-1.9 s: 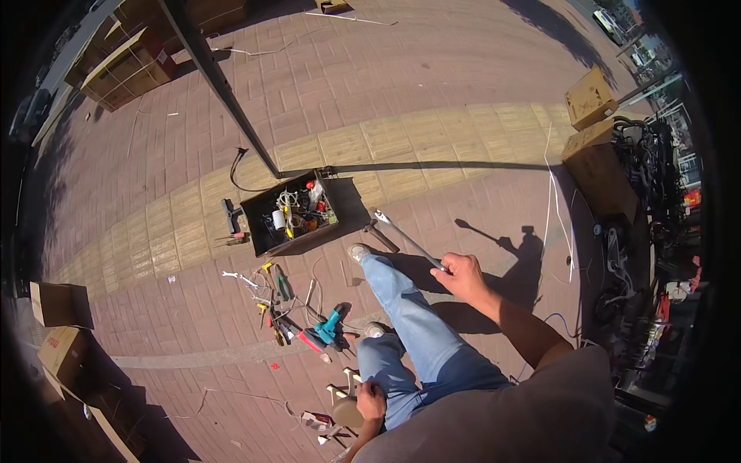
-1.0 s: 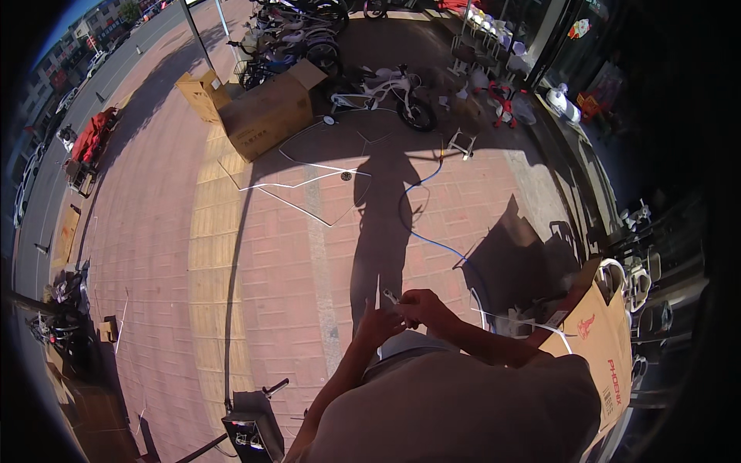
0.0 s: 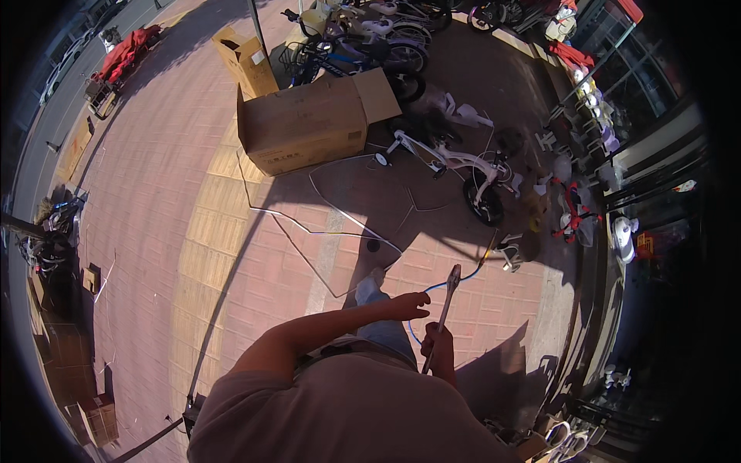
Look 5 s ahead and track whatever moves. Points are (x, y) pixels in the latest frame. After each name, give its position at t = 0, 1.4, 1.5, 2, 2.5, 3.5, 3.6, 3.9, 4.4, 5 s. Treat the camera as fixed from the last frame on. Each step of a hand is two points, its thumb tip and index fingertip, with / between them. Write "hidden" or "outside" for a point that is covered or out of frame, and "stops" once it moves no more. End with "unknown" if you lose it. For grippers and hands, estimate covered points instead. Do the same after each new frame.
large adjustable wrench: (443, 315) (407, 284) (413, 293) (385, 198) (389, 202) (423, 293) (423, 300) (426, 345) (514, 274) (511, 210)
large open cardboard box: (307, 122) (322, 105) (323, 108) (318, 120) (319, 132) (336, 119) (338, 111) stops
left hand: (424, 315)/(426, 303) (316, 146)/(320, 145) (318, 152)/(323, 150) (332, 183)/(326, 167) (320, 156)/(318, 163) (319, 183)/(314, 184) (319, 189)/(314, 188) (329, 213)/(323, 207) (457, 199)/(456, 192) (500, 167)/(497, 160)
right hand: (429, 327)/(431, 332) (409, 280)/(414, 281) (412, 306)/(418, 305) (380, 217)/(382, 218) (382, 218)/(384, 221) (400, 301)/(402, 305) (403, 308)/(405, 312) (410, 348)/(415, 353) (502, 280)/(502, 283) (507, 217)/(508, 220)

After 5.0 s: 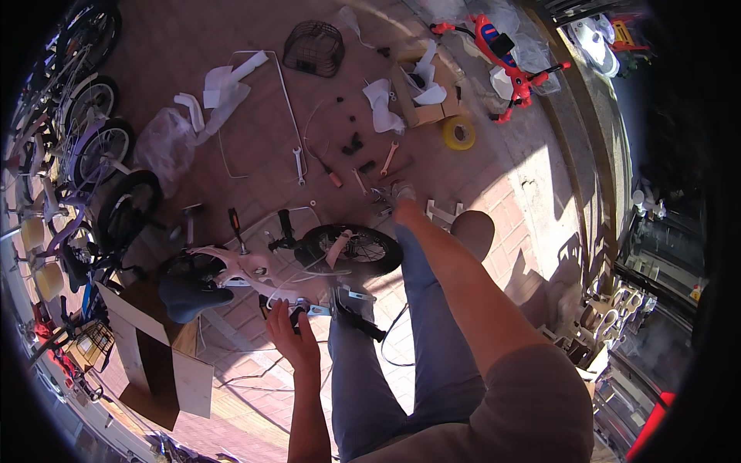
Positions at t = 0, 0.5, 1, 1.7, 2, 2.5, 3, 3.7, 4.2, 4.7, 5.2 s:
large adjustable wrench: (391, 203) (400, 161) stops
pale pink child's bicycle: (255, 278) (265, 286) (266, 286) (263, 286) (267, 275) (260, 274) (278, 264) (267, 263) (272, 265) (267, 255) (286, 266)
white foam wrapping sheet: (382, 106) (382, 106) (382, 106) (408, 109) (435, 73) (406, 65) (69, 345) (227, 391) (227, 391) (268, 342) (185, 403)
small cardboard box: (426, 90) (426, 90) (426, 90) (426, 90) (426, 90) (381, 90) (86, 342) (152, 379) hidden hidden hidden
left hand: (301, 318)/(285, 305) (288, 348)/(286, 344) (284, 352)/(282, 351) (281, 362)/(281, 361) (282, 352)/(279, 351) (297, 329)/(295, 325) (341, 290)/(331, 283) (282, 318)/(270, 306) (315, 341)/(313, 338) (314, 311)/(314, 310) (215, 394)/(206, 403)
right hand: (393, 215)/(398, 211) (411, 176)/(412, 168) (401, 154)/(395, 148) (428, 96)/(422, 85) (417, 90)/(422, 85) (404, 98)/(399, 93) (112, 328)/(100, 336) (206, 318)/(194, 315) (288, 240)/(280, 231) (301, 238)/(299, 234) (305, 246)/(303, 237)

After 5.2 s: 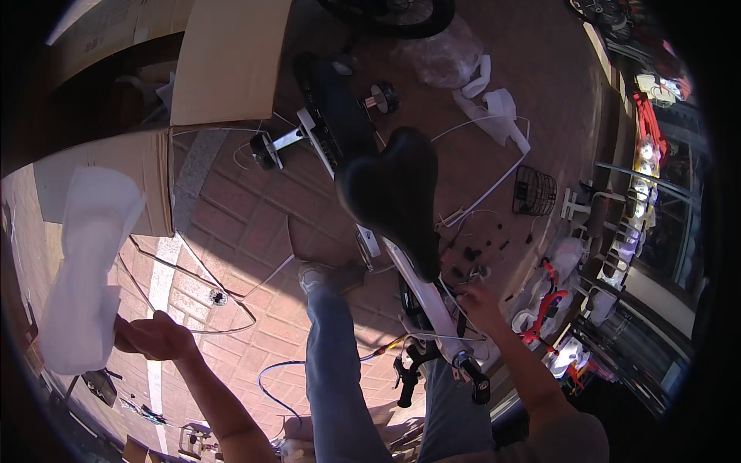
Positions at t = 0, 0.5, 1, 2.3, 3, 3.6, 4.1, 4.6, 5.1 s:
large open cardboard box: (127, 104) (127, 104) (127, 104) (127, 104) (127, 104) (127, 104) (127, 104) (127, 104) (128, 87)
pale pink child's bicycle: (417, 284) (409, 296) (400, 240) (395, 220) (401, 212) (424, 230) (386, 248) (414, 278) (414, 278)
white foam wrapping sheet: (88, 269) (92, 168) (92, 168) (92, 168) (92, 168) (92, 168) hidden hidden hidden
bunch of clear plastic and foam wrap: (454, 64) (454, 64) (454, 64) (442, 133) (439, 84) (524, 35) (133, 30) (149, 72) (127, 100)
left hand: (154, 299)/(117, 291) (373, 143)/(358, 102) (383, 167)/(366, 135) (340, 210)/(293, 176) (353, 202)/(301, 169) (398, 179)/(377, 145) (400, 216)/(380, 187) (324, 343)/(317, 334) (365, 318)/(362, 308)
right hand: (458, 300)/(458, 290) (445, 322)/(445, 313) (430, 314)/(429, 294) (460, 133)/(460, 116) (462, 97)/(461, 94) (536, 72)/(541, 62) (157, 58)/(151, 41) (195, 108)/(188, 94) (164, 170)/(166, 161)

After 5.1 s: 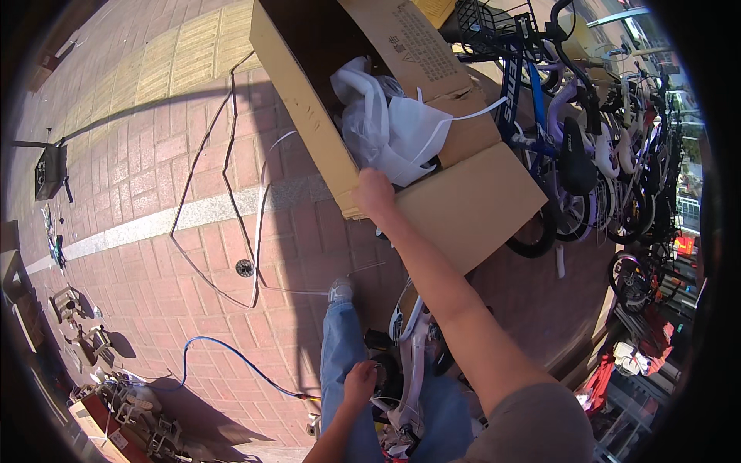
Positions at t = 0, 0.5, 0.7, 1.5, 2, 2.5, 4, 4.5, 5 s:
large open cardboard box: (388, 110) (383, 137) (397, 175) stops
left hand: (373, 370)/(373, 364) (360, 368)/(360, 362) (384, 374)/(382, 363) (398, 406)/(406, 394) (403, 395)/(406, 392) (407, 406)/(409, 405) (358, 385)/(356, 378) (368, 393)/(366, 386) (356, 402)/(355, 399)
right hand: (359, 190)/(363, 186) (344, 190)/(352, 185) (401, 202)/(401, 183) (439, 461)/(438, 461) (379, 441)/(381, 439) (325, 450)/(320, 441) (376, 447)/(374, 443) (386, 444)/(385, 440) (434, 430)/(433, 427)

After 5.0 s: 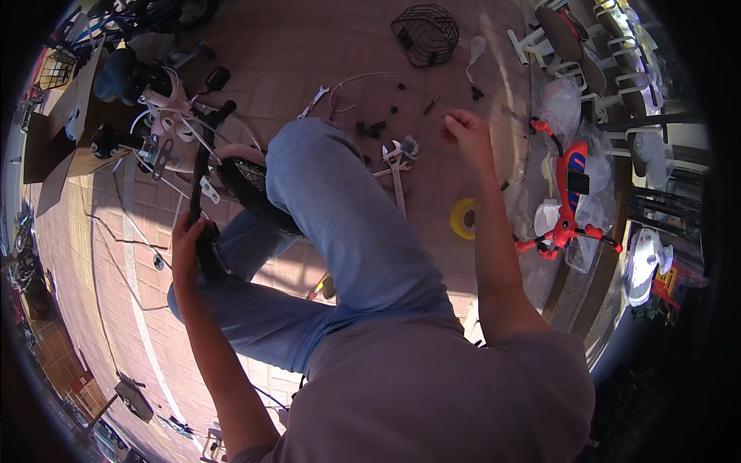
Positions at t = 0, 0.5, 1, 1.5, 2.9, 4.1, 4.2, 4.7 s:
large adjustable wrench: (398, 185) (398, 185) (398, 185) (398, 185) (224, 86) (202, 82) (210, 81) (206, 77)
pale pink child's bicycle: (171, 122) (171, 129) (170, 129) (165, 127) (178, 138) (181, 134) (176, 137) (176, 140)
left hand: (200, 221)/(203, 220) (173, 230)/(185, 225) (189, 237)/(196, 232) (168, 243)/(167, 234) (120, 159)/(146, 119) (120, 143)/(149, 114) (127, 138)/(149, 116) (163, 152)/(153, 119)
right hand: (444, 119)/(438, 117) (386, 196)/(387, 198) (379, 196)/(380, 197) (402, 182)/(404, 174) (205, 106)/(223, 105) (184, 96)/(203, 96) (187, 93)/(205, 96) (174, 109)/(192, 105)

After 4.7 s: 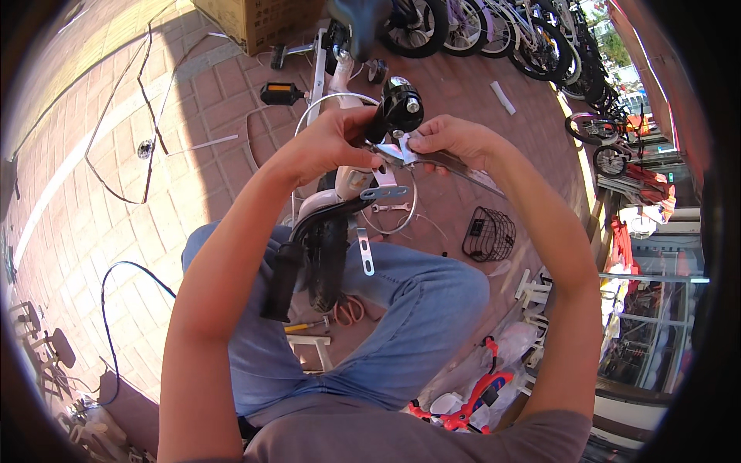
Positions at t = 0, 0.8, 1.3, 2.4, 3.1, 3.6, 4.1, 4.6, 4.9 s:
large adjustable wrench: (449, 164) (438, 152) (439, 152) (461, 158) (446, 174) (447, 158) (439, 141) stops
left hand: (380, 164)/(397, 126) (386, 163)/(396, 129) (386, 169)/(395, 130) (456, 75)/(435, 107) (451, 95)/(417, 128) (445, 92)/(414, 121) (447, 86)/(423, 114) (369, 256)/(373, 258) (393, 259)/(390, 250)
right hand: (409, 143)/(411, 155) (409, 137)/(413, 150) (407, 139)/(413, 154) (430, 155)/(419, 127) (420, 166)/(414, 142) (415, 149)/(413, 135) (410, 138)/(406, 125) (425, 144)/(420, 133) (422, 142)/(417, 133)

